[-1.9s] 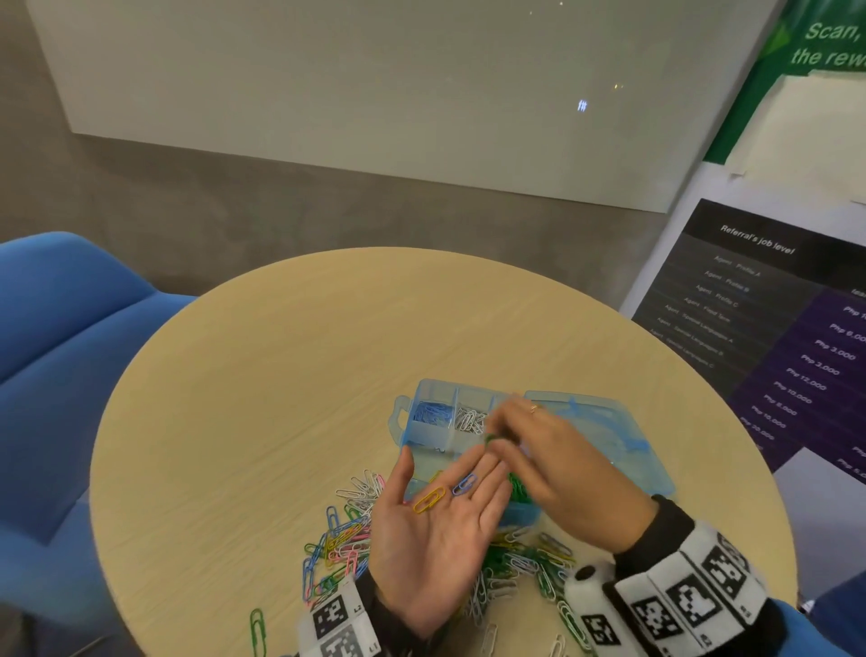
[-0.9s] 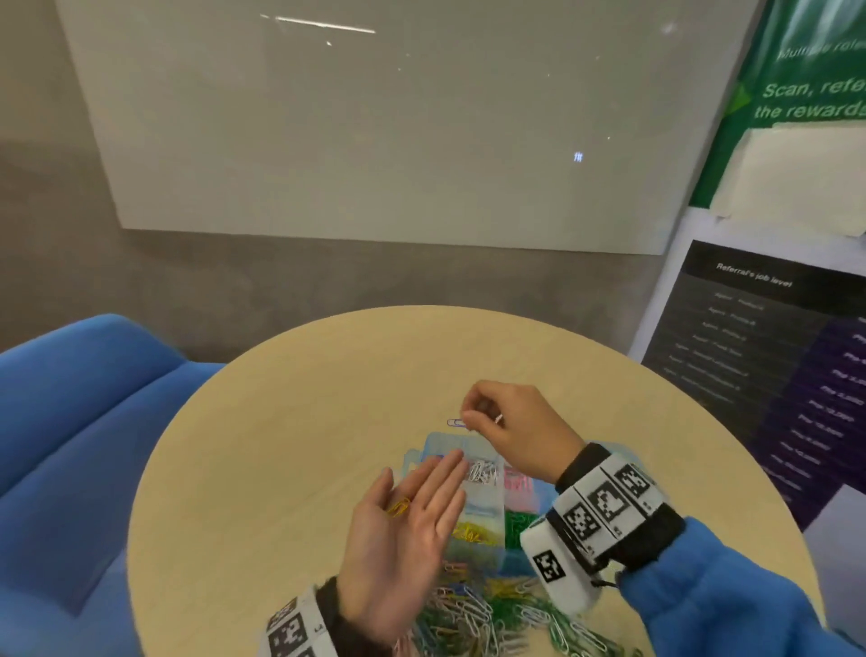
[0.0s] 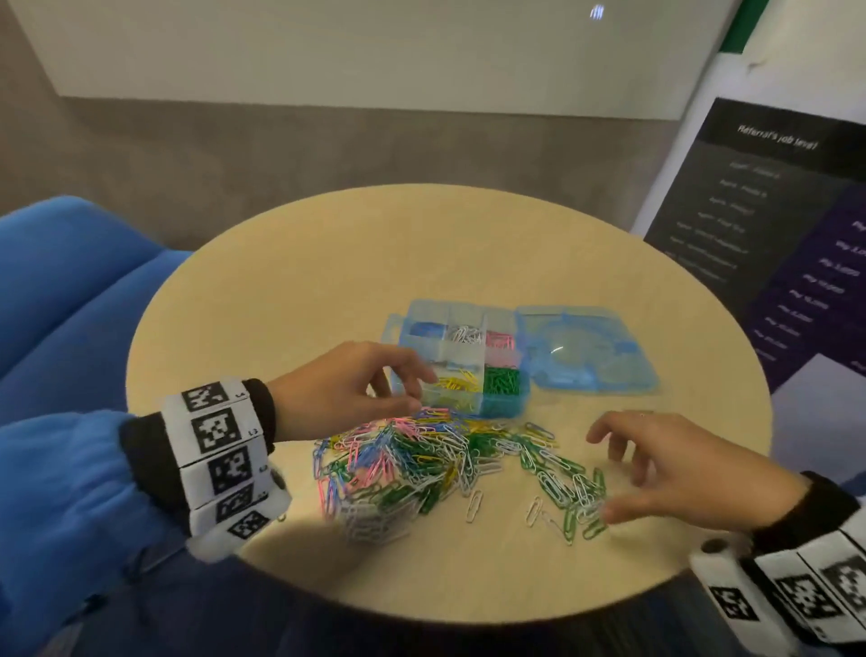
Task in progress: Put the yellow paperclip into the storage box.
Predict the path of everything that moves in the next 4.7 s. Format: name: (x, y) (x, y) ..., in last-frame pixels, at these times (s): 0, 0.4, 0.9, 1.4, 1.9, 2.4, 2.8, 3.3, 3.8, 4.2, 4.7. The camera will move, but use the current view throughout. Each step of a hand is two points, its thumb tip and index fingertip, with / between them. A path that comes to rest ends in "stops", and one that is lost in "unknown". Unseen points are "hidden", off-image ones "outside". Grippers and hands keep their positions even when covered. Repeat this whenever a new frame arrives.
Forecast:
small bunch of mixed-color paperclips: hidden hidden hidden (514, 448) (513, 399) (456, 397) (458, 387) (449, 387) (443, 383) stops
left hand: (422, 402)/(435, 387) (464, 580)/(466, 566) (515, 587)/(528, 589) (514, 519)/(525, 486) (449, 384)/(473, 395) (463, 368)/(507, 372) (448, 358)/(495, 371) (442, 356)/(488, 360) (434, 354)/(485, 350) (427, 351)/(481, 352) (435, 354)/(485, 360)
right hand: (595, 525)/(587, 456) (551, 509)/(559, 456) (524, 534)/(536, 440) (497, 453)/(485, 426) (503, 411)/(503, 400) (479, 392)/(466, 368) (486, 384)/(483, 381) (479, 382)/(484, 378) (497, 341)/(497, 342) (460, 333)/(453, 326) (464, 330)/(455, 327)

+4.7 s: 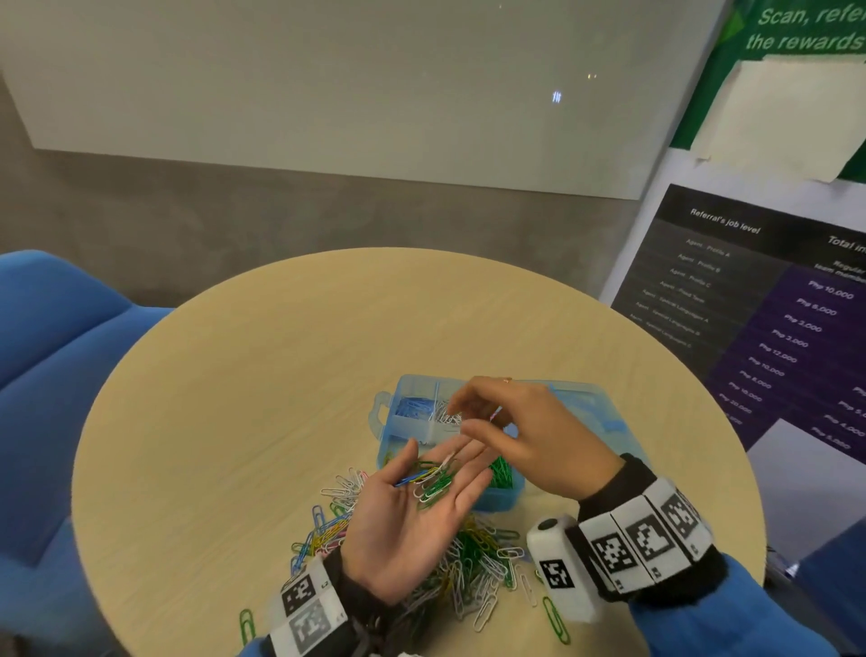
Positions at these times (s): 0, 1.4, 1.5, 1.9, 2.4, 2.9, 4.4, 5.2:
left hand: (429, 443)/(481, 448) (425, 443)/(479, 439) (423, 443)/(478, 441) (413, 449)/(468, 452) (412, 442)/(467, 436) (417, 446)/(454, 443) (431, 444)/(465, 447) (429, 442)/(461, 451)
right hand: (462, 422)/(452, 418) (459, 392)/(454, 382) (448, 418)/(443, 409) (446, 462)/(450, 460) (464, 392)/(458, 383) (454, 460)/(456, 461) (436, 474)/(430, 469) (433, 482)/(424, 473)

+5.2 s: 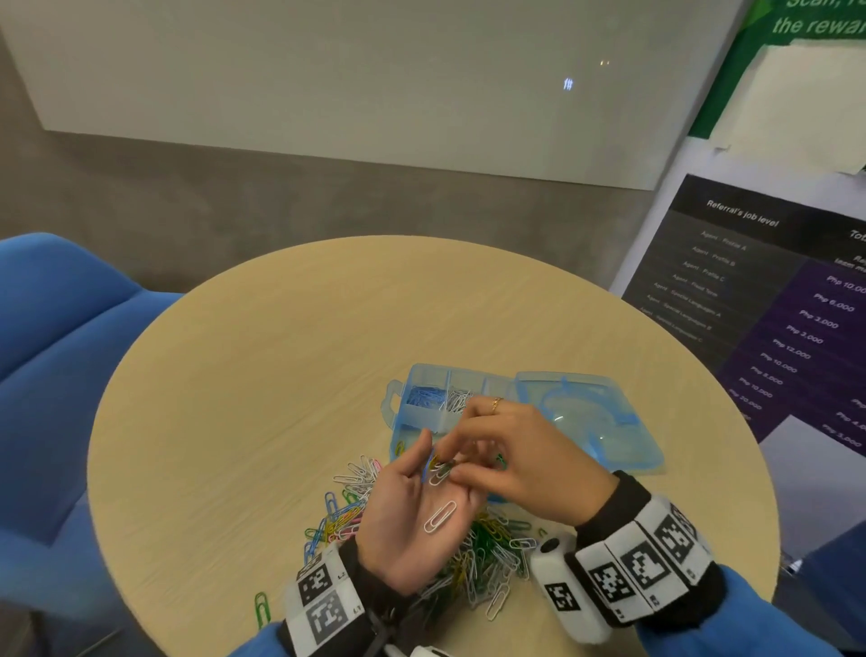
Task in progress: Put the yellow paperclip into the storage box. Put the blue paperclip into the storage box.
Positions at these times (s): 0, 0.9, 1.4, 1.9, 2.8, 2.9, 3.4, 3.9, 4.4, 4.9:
small bunch of mixed-color paperclips: (440, 485) (438, 475) (442, 470) (436, 479) (421, 462) (423, 461) hidden hidden hidden hidden
left hand: (442, 432)/(475, 442) (441, 436)/(479, 426) (433, 437)/(477, 426) (427, 437)/(479, 439) (413, 432)/(467, 429) (414, 429)/(469, 426) (390, 410)/(454, 406) (405, 283)/(401, 304) (458, 412)/(445, 414) (438, 441)/(427, 434)
right hand: (447, 472)/(439, 463) (468, 455)/(493, 457) (515, 410)/(537, 426) (452, 470)/(441, 464) (471, 378)/(469, 362) (443, 423)/(437, 402) (488, 376)/(490, 379) (501, 429)/(494, 429) (547, 459)/(540, 464) (550, 469)/(540, 470)

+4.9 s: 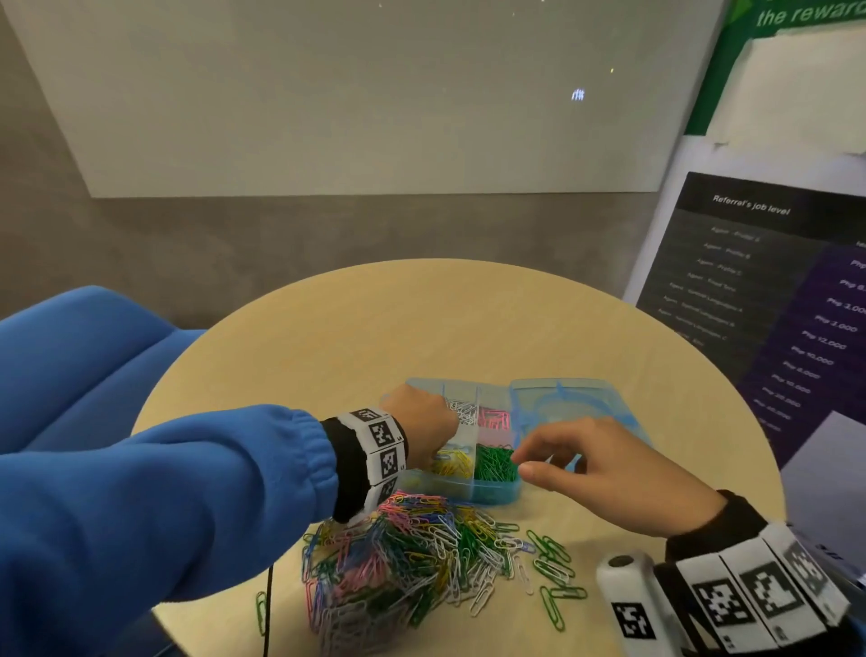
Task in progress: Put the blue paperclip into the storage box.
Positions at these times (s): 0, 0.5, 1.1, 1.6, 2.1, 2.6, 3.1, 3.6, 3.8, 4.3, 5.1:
pile of colored paperclips: (399, 562) (399, 562) (399, 562) (399, 562) (399, 562) (399, 562) (399, 561) (403, 562) (403, 562) (425, 565) (441, 579)
left hand: (429, 449)/(419, 443) (419, 449)/(413, 446) (429, 420)/(420, 419) (426, 418)/(418, 415) (421, 372)/(418, 379) (317, 480)/(358, 445) (350, 502)/(396, 474) (277, 572)/(316, 490) (292, 591)/(326, 519) (301, 582)/(286, 546) (425, 536)/(412, 544)
right hand: (517, 466)/(510, 468) (527, 461)/(521, 466) (530, 466)/(524, 467) (532, 466)/(524, 466) (532, 466)/(526, 466) (498, 515)/(494, 496) (467, 563)/(455, 496) (565, 580)/(559, 524) (559, 636)/(555, 555) (473, 605)/(485, 492) (470, 522)/(465, 507)

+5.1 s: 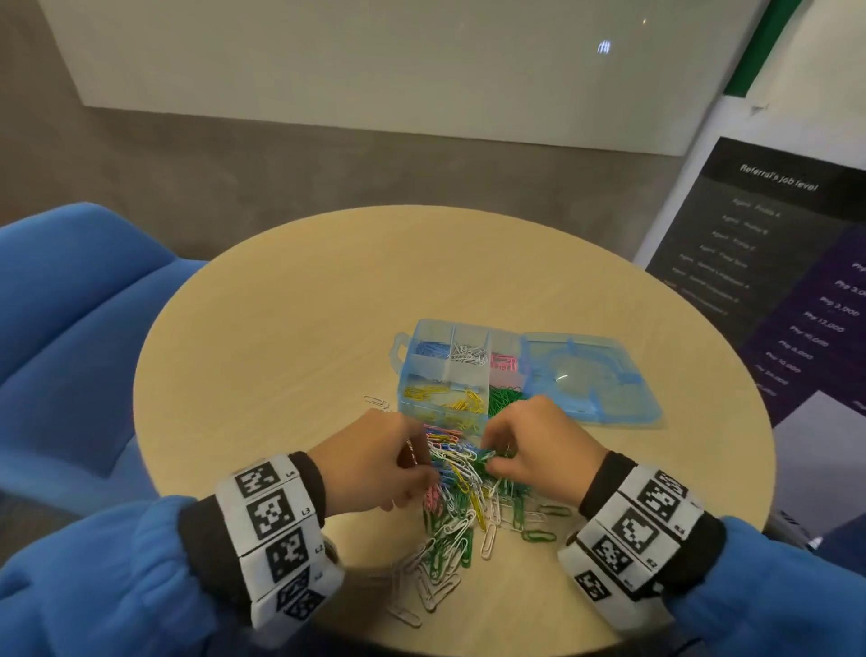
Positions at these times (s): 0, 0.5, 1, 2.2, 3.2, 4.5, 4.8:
small bunch of green, white and yellow paperclips: (483, 459) (471, 404) (458, 442) (428, 427) (400, 444) (389, 444) (422, 439)
pile of colored paperclips: (456, 504) (475, 500) stops
left hand: (439, 466)/(426, 473) (450, 408)/(498, 449) (442, 400)/(495, 417) (405, 380)/(471, 401) (385, 399)/(449, 418) (363, 395)/(434, 409) (383, 379)/(459, 409)
right hand: (481, 458)/(476, 445) (478, 408)/(481, 399) (481, 416)/(467, 414) (443, 376)/(440, 378) (455, 383)/(457, 376) (458, 340)/(455, 323) (474, 389)/(463, 380)

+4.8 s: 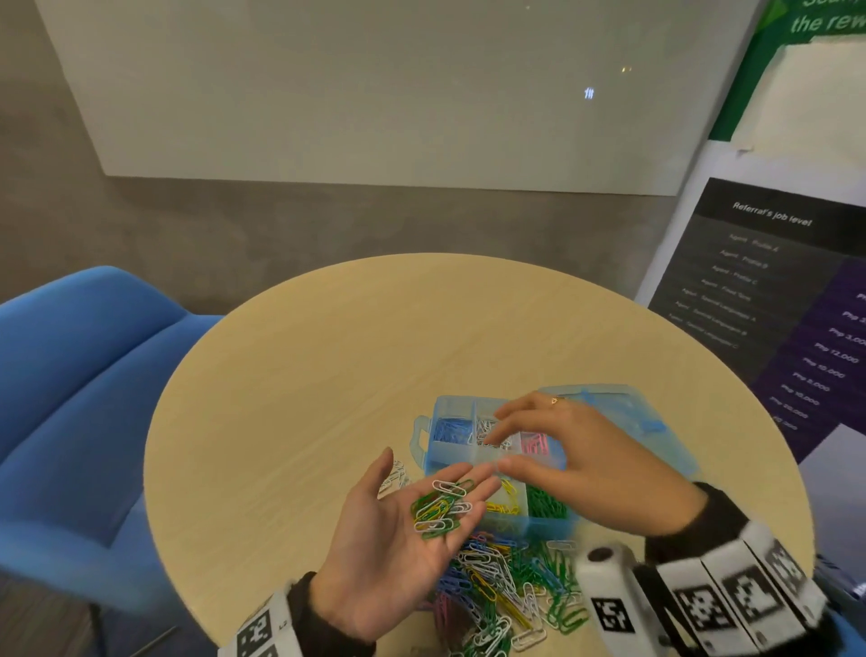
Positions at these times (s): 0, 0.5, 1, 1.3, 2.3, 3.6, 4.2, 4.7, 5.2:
small bunch of green, white and yellow paperclips: (441, 508) (484, 497) (488, 522) (475, 513) (459, 509) (467, 521) (469, 530) (477, 531) (475, 523)
left hand: (400, 445)/(478, 473) (434, 429)/(517, 467) (458, 446)/(541, 486) (438, 444)/(506, 479) (431, 446)/(507, 471) (481, 488)/(519, 478) (494, 496)/(515, 487) (501, 494)/(535, 499) (488, 484)/(526, 484)
right hand: (494, 456)/(482, 446) (520, 463)/(513, 464) (509, 460)/(515, 467) (509, 413)/(502, 396) (501, 455)/(496, 460) (487, 505)/(488, 485) (493, 491)/(484, 471) (507, 458)/(484, 469) (551, 453)/(542, 468)

